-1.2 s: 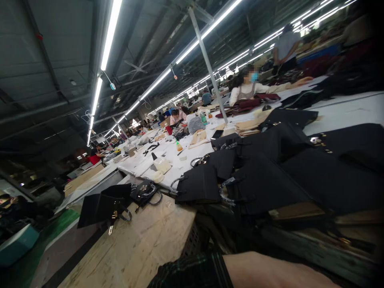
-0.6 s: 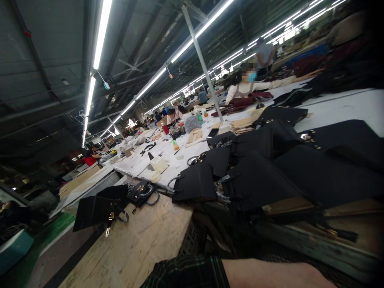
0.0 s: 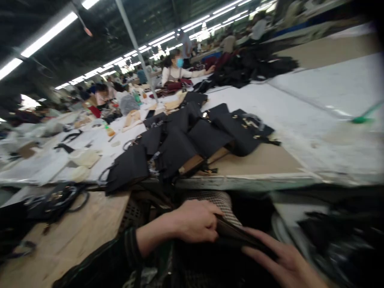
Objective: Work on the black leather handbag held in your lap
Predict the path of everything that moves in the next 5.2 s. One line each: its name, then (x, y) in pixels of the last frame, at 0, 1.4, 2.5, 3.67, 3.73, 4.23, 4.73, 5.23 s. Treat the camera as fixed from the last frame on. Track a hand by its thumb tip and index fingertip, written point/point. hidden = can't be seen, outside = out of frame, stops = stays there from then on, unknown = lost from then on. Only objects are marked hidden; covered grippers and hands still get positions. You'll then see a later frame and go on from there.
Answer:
black leather handbag: (216, 262) (241, 259) (242, 263) (244, 264) (245, 265) (241, 269) stops
left hand: (218, 235)/(214, 239) (220, 220)/(216, 224) (221, 219)/(211, 222) (225, 223)/(224, 215) (225, 223)/(223, 215) (222, 227)/(219, 217) stops
right hand: (247, 250)/(239, 235) (252, 239)/(240, 232) (254, 240)/(250, 251) (297, 277)/(256, 240) (300, 280)/(254, 235) (247, 241)/(267, 261) (260, 245)/(252, 245) (253, 214)/(259, 236)

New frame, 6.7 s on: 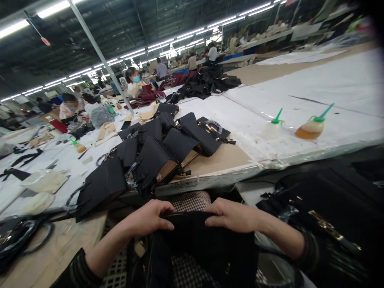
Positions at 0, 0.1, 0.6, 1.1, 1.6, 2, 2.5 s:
left hand: (172, 229)/(177, 222) (175, 230)/(179, 222) (183, 223)/(184, 221) (184, 217)/(183, 223) (179, 211)/(179, 219) (179, 211)/(178, 220) (169, 229)/(161, 237)
right hand: (207, 223)/(214, 230) (210, 223)/(215, 229) (191, 224)/(189, 219) (188, 215)/(191, 222) (185, 212)/(185, 219) (186, 213)/(196, 220) (185, 211)/(190, 216)

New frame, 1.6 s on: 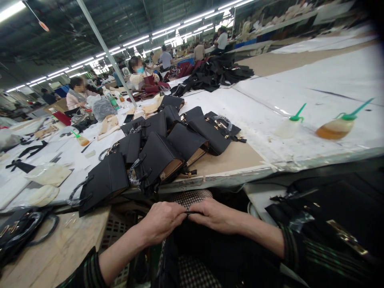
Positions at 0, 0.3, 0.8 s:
black leather handbag: (219, 252) (222, 260) (213, 261)
left hand: (185, 216)/(185, 223) (184, 215)/(183, 224) (173, 235)/(165, 242)
right hand: (191, 217)/(191, 224) (192, 218)/(203, 226) (190, 214)/(196, 220)

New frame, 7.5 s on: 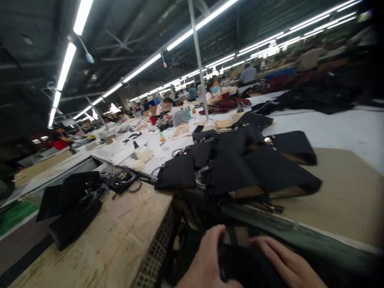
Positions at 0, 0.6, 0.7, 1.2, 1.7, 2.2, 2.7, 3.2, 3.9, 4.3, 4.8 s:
black leather handbag: (246, 264) outside outside (253, 287) (252, 277) (258, 281) (259, 282) (254, 279) (255, 287) outside outside
left hand: (237, 287)/(225, 229) (219, 273)/(228, 260) (217, 279)/(230, 258) (214, 269)/(220, 247) (212, 249)/(215, 244) (219, 250)/(220, 247) (221, 250)/(220, 258) (222, 248)/(214, 242) (217, 250)/(217, 256) (218, 249)/(212, 254) (228, 253)/(222, 258)
right hand: (260, 241)/(253, 246) (272, 260)/(277, 266) (280, 264)/(282, 266) (253, 243)/(263, 254) (258, 251)/(265, 263) (264, 251)/(269, 263) (256, 241)/(264, 254) (252, 240)/(260, 251) (250, 242)/(250, 239) (250, 247)/(247, 251) (251, 265)/(257, 268)

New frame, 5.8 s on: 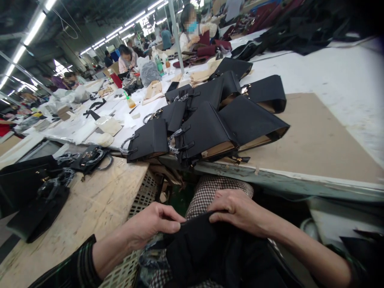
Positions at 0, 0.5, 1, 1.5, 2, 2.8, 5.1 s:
black leather handbag: (216, 252) (214, 250) (215, 246) (214, 246) (214, 249) (214, 247) (204, 225)
left hand: (184, 231)/(187, 225) (185, 222)/(181, 226) (164, 191)/(160, 203) (174, 212)/(177, 212) (194, 210)/(186, 220) (178, 202)/(174, 213) (196, 231)/(186, 229)

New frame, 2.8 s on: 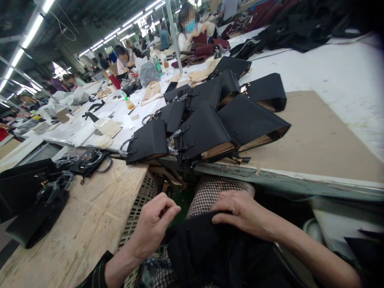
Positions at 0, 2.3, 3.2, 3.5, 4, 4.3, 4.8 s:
black leather handbag: (216, 252) (205, 229) (242, 264) (247, 264) (252, 272) (245, 265) (245, 265)
left hand: (177, 206)/(174, 216) (196, 235)/(187, 233) (207, 274)/(214, 276) (207, 263)/(216, 254) (211, 266)/(220, 270) outside outside

